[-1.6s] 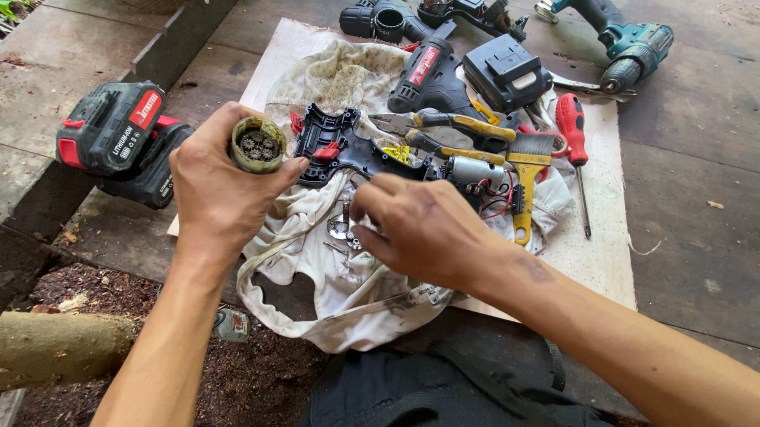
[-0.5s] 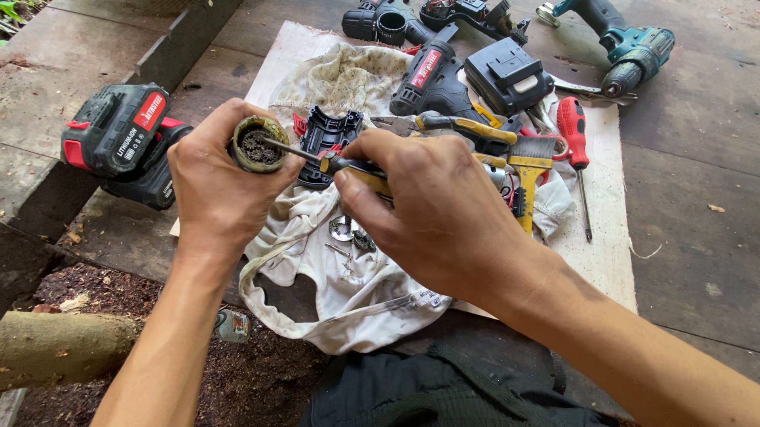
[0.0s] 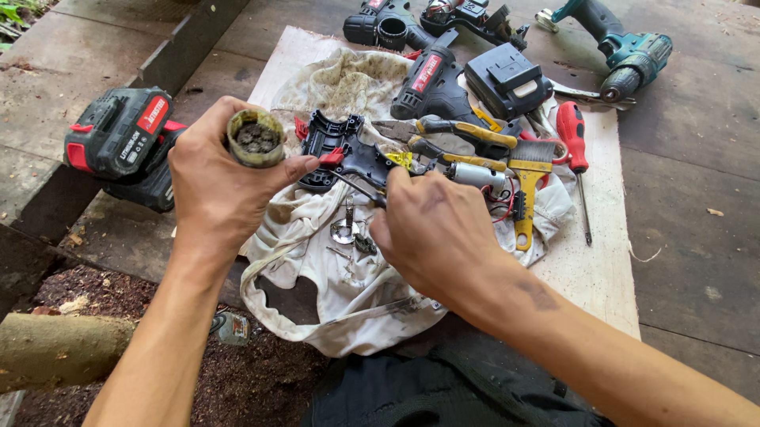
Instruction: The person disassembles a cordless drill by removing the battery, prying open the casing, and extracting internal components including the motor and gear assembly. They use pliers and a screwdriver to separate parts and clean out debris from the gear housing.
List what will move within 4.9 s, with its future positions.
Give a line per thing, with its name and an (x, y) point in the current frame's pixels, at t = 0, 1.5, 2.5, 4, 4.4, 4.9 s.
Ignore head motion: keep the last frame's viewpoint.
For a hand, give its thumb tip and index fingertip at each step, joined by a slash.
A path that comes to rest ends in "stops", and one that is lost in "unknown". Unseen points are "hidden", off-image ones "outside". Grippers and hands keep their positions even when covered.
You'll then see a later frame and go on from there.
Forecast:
cylindrical drill gearbox assembly: (255, 140) (281, 162) (306, 165) (307, 158) (303, 155) (261, 146)
yellow and black screwdriver: (373, 196) (396, 236) stops
left hand: (316, 162)/(274, 131) (318, 202)/(283, 141) (321, 210)/(313, 146) (319, 202)/(315, 136) (325, 189)/(298, 131) (274, 166)/(263, 121)
right hand: (375, 206)/(403, 205) (314, 148)/(306, 153) (327, 127)/(323, 163) (332, 109)/(326, 153) (322, 104)/(324, 150) (376, 128)/(381, 129)

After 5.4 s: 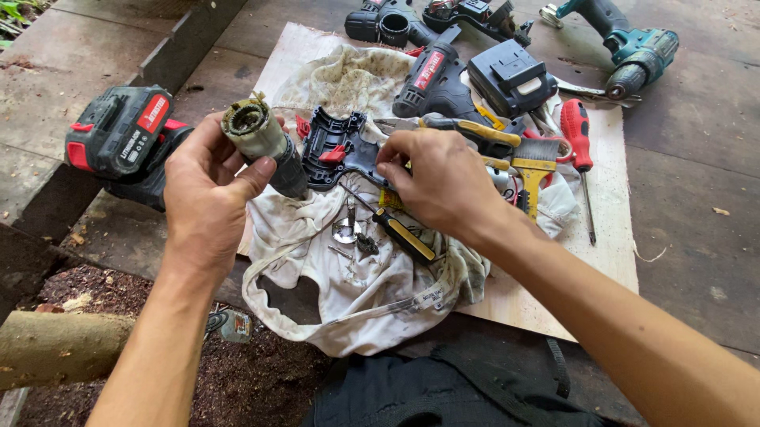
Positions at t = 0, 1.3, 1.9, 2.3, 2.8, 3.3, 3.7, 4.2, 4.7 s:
cylindrical drill gearbox assembly: (264, 142) (268, 132) (277, 131) (280, 133) (288, 141) (303, 143) (313, 146) (322, 145) (322, 146)
thin metal pin: hidden hidden (308, 124) (309, 129) (316, 137) (337, 146) (344, 144) (354, 144) (353, 143)
left hand: (277, 166)/(265, 117) (275, 148)/(254, 103) (291, 144)/(261, 104) (304, 154)/(284, 109) (319, 164)/(288, 116) (335, 170)/(286, 127) (353, 166)/(298, 130) stops
right hand: (382, 164)/(387, 162) (335, 134)/(340, 140) (321, 124)/(325, 124) (318, 134)/(321, 129) (325, 144)/(323, 138) (346, 148)/(343, 152) (352, 144)/(347, 150) (360, 146)/(362, 150) (359, 143)/(356, 155)

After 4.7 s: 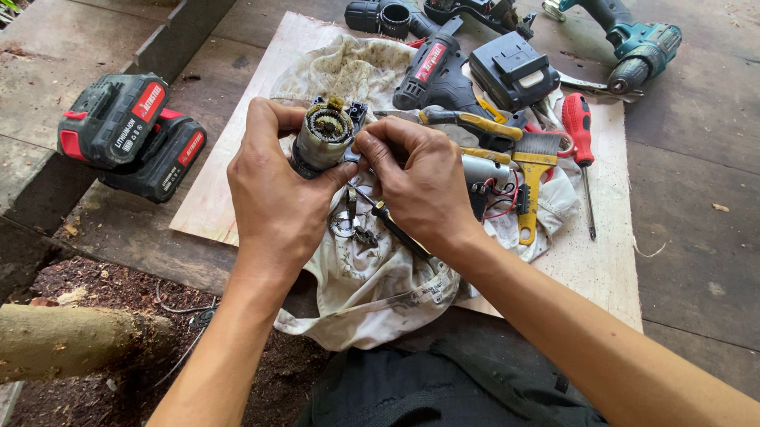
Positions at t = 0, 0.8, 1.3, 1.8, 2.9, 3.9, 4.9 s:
cylindrical drill gearbox assembly: (322, 139) (315, 139) (320, 140) (315, 135) (343, 153) (274, 124) (289, 139)
left hand: (358, 162)/(303, 122) (352, 165)/(294, 120) (355, 165)/(299, 127) (343, 156)/(303, 117) (372, 180)/(334, 129) (316, 136)/(277, 109) (325, 159)/(291, 124)
right hand: (359, 137)/(355, 149) (361, 140)/(361, 150) (355, 136)/(349, 146) (355, 147)/(346, 147) (366, 171)/(365, 175) (365, 190)/(367, 182) (323, 119)/(328, 112)

